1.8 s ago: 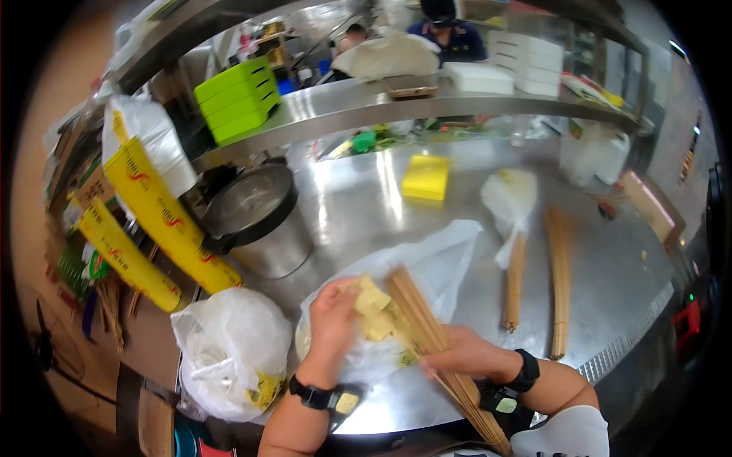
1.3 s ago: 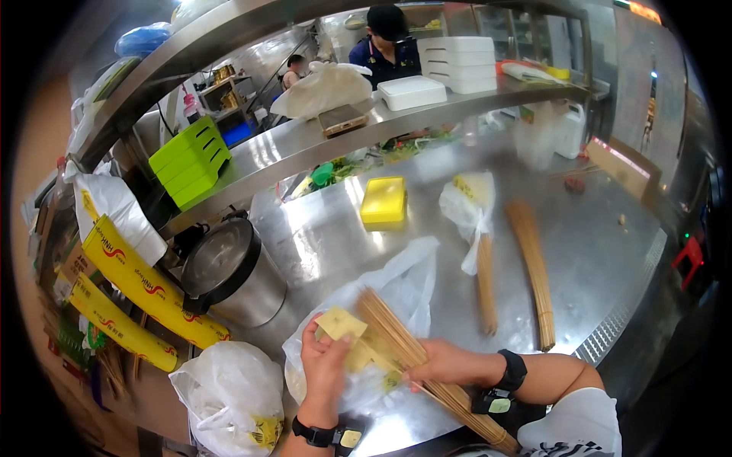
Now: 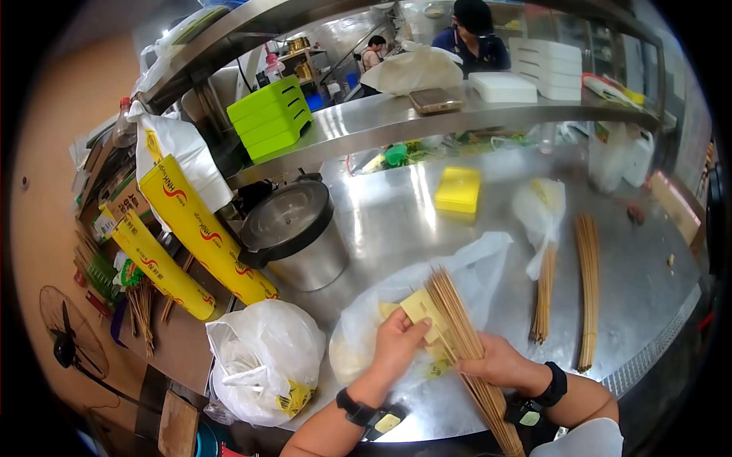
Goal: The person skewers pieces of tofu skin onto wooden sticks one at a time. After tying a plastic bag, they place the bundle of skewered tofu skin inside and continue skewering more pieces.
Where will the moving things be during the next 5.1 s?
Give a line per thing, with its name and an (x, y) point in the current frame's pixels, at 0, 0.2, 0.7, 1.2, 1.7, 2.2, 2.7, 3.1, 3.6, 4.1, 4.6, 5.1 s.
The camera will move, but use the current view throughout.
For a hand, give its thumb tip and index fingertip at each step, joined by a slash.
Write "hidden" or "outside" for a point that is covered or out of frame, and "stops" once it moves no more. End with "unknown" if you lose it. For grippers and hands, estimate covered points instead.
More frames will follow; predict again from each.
pale yellow tofu skin piece: (423, 313) (425, 313) (433, 335) hidden hidden hidden hidden hidden hidden hidden hidden hidden
pale yellow tofu skin piece: hidden hidden hidden hidden (390, 320) (380, 304) (395, 298) (408, 297) (403, 303) (413, 308) (410, 312) (410, 314)
left hand: (428, 317)/(428, 304) (430, 315)/(428, 305) (427, 318)/(425, 307) (403, 309)/(402, 309) (384, 328)/(374, 326) (362, 299)/(360, 299) (380, 300)/(377, 292) (403, 308)/(386, 289) (393, 302)/(387, 284) (406, 309)/(400, 294) (395, 304)/(396, 295) (393, 304)/(393, 298)

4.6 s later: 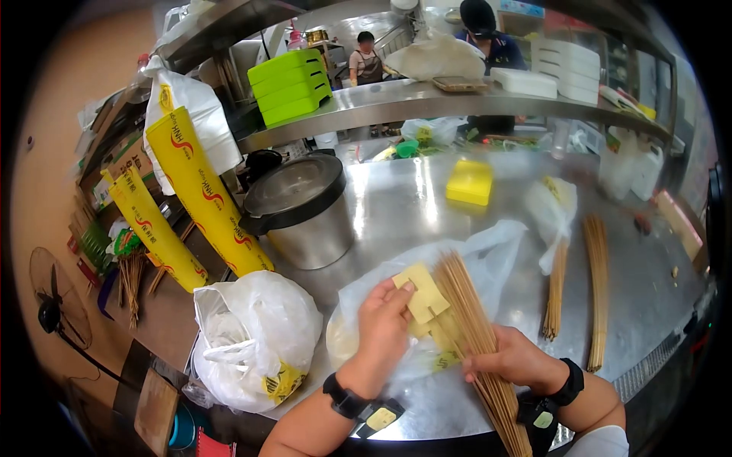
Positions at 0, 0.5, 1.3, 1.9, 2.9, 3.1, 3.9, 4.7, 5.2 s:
pale yellow tofu skin piece: (421, 292) (422, 294) (446, 305) (446, 318) hidden hidden hidden hidden hidden
pale yellow tofu skin piece: hidden hidden hidden hidden hidden hidden (398, 302) (393, 291) (412, 274)
left hand: (407, 283)/(407, 274) (404, 282)/(404, 276) (447, 306)/(442, 293) (442, 300)/(432, 288) (436, 296)/(437, 299) (427, 300)/(428, 303) (397, 316)/(384, 312) (378, 283)/(375, 280) (399, 279)/(401, 266)

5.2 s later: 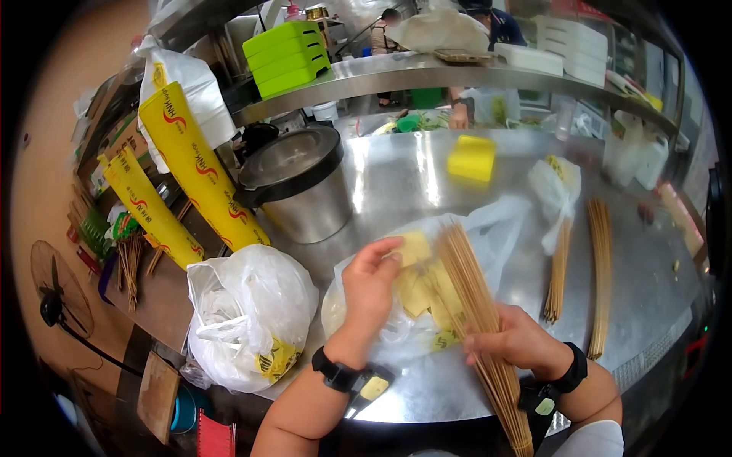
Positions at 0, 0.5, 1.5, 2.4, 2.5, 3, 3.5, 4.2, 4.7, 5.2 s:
pale yellow tofu skin piece: (411, 248) (428, 259) (428, 270) (435, 271) (442, 276) (446, 281) (446, 301) hidden hidden hidden
pale yellow tofu skin piece: hidden hidden hidden hidden hidden hidden hidden hidden (396, 276) (400, 254)
left hand: (396, 253)/(399, 239) (413, 262)/(415, 249) (421, 264)/(414, 247) (436, 273)/(425, 256) (443, 279)/(434, 262) (451, 284)/(442, 270) (439, 268)/(441, 266) (411, 272)/(401, 273) (393, 288)/(383, 286) (389, 253)/(398, 251)

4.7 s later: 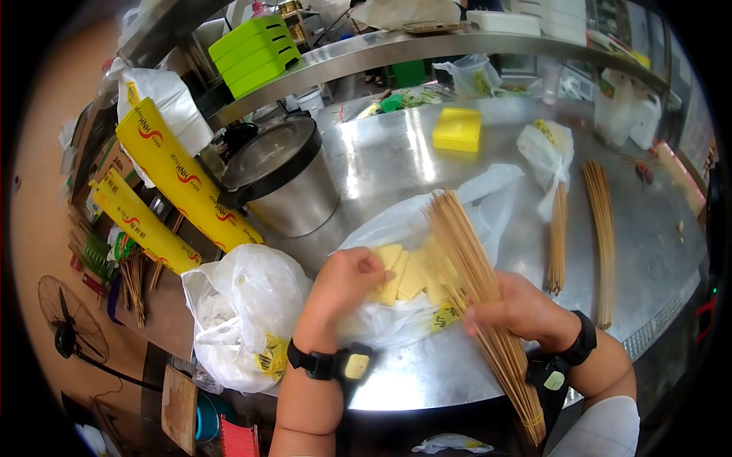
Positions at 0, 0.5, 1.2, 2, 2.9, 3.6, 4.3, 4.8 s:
pale yellow tofu skin piece: (387, 259) (385, 236) (388, 232) (401, 243) (412, 250) (431, 256) (433, 264) hidden
left hand: (385, 272)/(375, 271) (374, 237)/(383, 233) (380, 230)/(387, 222) (391, 237)/(374, 213) (392, 238)/(394, 229) (437, 270)/(426, 242) (433, 259)/(423, 245) (436, 257)/(434, 256)

